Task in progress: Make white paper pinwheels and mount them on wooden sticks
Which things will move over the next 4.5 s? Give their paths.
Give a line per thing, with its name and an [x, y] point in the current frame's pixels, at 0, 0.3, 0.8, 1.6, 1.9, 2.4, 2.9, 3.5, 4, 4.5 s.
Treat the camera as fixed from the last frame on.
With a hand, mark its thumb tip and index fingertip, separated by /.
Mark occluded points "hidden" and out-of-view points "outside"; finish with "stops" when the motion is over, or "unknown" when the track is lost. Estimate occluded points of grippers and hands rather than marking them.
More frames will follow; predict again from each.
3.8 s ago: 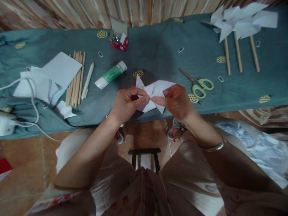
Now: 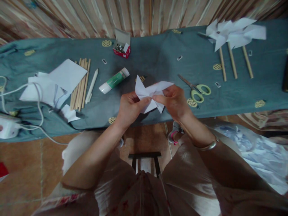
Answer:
white paper pinwheel: [152, 95] [151, 95] [150, 92] [139, 87] [136, 87] [126, 85] [124, 87] [124, 86] [124, 86] [125, 88]
left hand: [152, 100]/[152, 99] [152, 98]/[151, 97] [151, 95]/[148, 95] [140, 89]/[138, 89] [137, 90]/[136, 89] [130, 87]/[129, 87] [127, 88]/[126, 88] stops
right hand: [151, 97]/[152, 93] [150, 97]/[150, 91] [149, 97]/[152, 89] [151, 87]/[150, 83] [141, 85]/[142, 83] [124, 85]/[129, 82] [123, 86]/[128, 83] [123, 86]/[128, 81] [125, 90]/[131, 80] [125, 92]/[133, 81]

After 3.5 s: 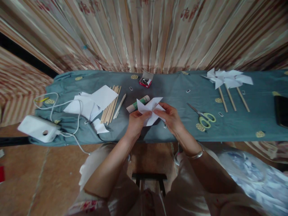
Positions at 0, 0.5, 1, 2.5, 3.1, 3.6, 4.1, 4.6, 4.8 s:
white paper pinwheel: [152, 110] [151, 110] [153, 112] [139, 107] [139, 107] [139, 107] [147, 108] [154, 109] [157, 109]
left hand: [154, 112]/[152, 112] [153, 113]/[151, 111] [155, 113]/[152, 112] [139, 108]/[138, 109] [139, 108]/[138, 109] [138, 108]/[138, 108] [147, 111]/[146, 109] [155, 111]/[152, 109] [158, 111]/[155, 110]
right hand: [153, 111]/[153, 106] [152, 113]/[155, 105] [154, 115]/[157, 107] [144, 81]/[144, 84] [143, 80]/[143, 83] [147, 76]/[146, 80] [167, 115]/[163, 115] [167, 116]/[164, 118] [167, 118]/[164, 119]

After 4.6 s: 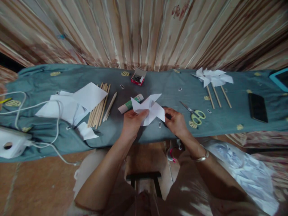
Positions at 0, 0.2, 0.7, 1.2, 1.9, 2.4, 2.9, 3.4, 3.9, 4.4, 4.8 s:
white paper pinwheel: [149, 109] [152, 109] [155, 110] [158, 111] [158, 112] [157, 111] [158, 112] [158, 112] [158, 112] [160, 112] [161, 113]
metal thumbtack: hidden hidden hidden [169, 112] [161, 113] stops
left hand: [150, 111]/[147, 109] [153, 111]/[149, 110] [156, 112]/[153, 110] [160, 113]/[156, 113] [163, 115]/[160, 114] [162, 114]/[159, 114] [165, 114]/[160, 114] [167, 114]/[160, 114] [165, 114]/[160, 114] stops
right hand: [161, 115]/[158, 117] [162, 117]/[158, 118] [165, 116]/[162, 117] [170, 113]/[171, 113] [163, 115]/[161, 115] [163, 115]/[161, 115] [163, 115]/[161, 115] [162, 115]/[161, 115] [163, 114]/[162, 115] [163, 114]/[164, 105] [163, 115]/[164, 106]

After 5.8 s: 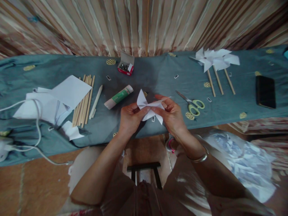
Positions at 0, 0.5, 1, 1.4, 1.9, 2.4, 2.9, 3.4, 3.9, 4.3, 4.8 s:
right hand: [151, 108]/[156, 98] [151, 106]/[155, 98] [150, 106]/[155, 99] [150, 106]/[153, 99] [149, 106]/[154, 99] [149, 109]/[152, 102] stops

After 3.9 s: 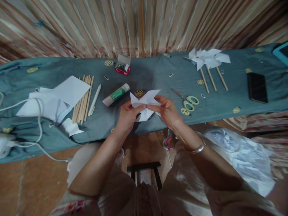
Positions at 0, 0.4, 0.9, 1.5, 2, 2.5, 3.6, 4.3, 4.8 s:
white paper pinwheel: [146, 104] [146, 105] [145, 105] [143, 102] [137, 102] [140, 100] [142, 99] [154, 126] [147, 131]
metal thumbtack: [147, 106] [147, 106] [145, 105] [143, 103] [138, 102] [141, 100] [143, 99] [157, 126] hidden
wooden stick: hidden hidden hidden hidden hidden hidden [92, 89] [140, 135] [145, 136]
left hand: [149, 105]/[145, 102] [150, 106]/[144, 104] [147, 105]/[142, 101] [145, 104]/[140, 99] [140, 106]/[135, 100] [103, 97]/[107, 99] [87, 100]/[88, 96] [145, 138]/[143, 138] [149, 140]/[148, 140]
right hand: [146, 107]/[149, 99] [146, 105]/[147, 98] [144, 105]/[147, 98] [142, 104]/[146, 96] [138, 101]/[142, 95] [141, 101]/[145, 94] [143, 100]/[147, 94] [157, 129]/[157, 120] [151, 131]/[150, 130]

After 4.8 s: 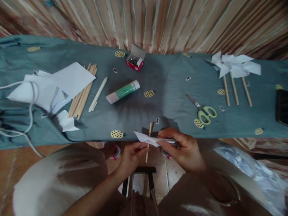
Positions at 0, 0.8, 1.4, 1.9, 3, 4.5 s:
white paper pinwheel: [154, 140] [151, 135] [150, 134] [150, 134] [151, 128] [160, 103]
metal thumbtack: hidden hidden hidden hidden [152, 128] [163, 104]
wooden stick: [148, 143] [149, 144] [148, 145] [148, 145] [148, 151] [154, 138]
left hand: [153, 149]/[151, 149] [150, 150]/[150, 150] [151, 150]/[150, 151] [149, 151]/[149, 150] [153, 153]/[152, 153] [160, 140]/[160, 135]
right hand: [158, 142]/[157, 141] [160, 135]/[154, 135] [159, 134]/[155, 133] [159, 134]/[155, 133] [153, 128]/[152, 128] [163, 106]/[162, 103]

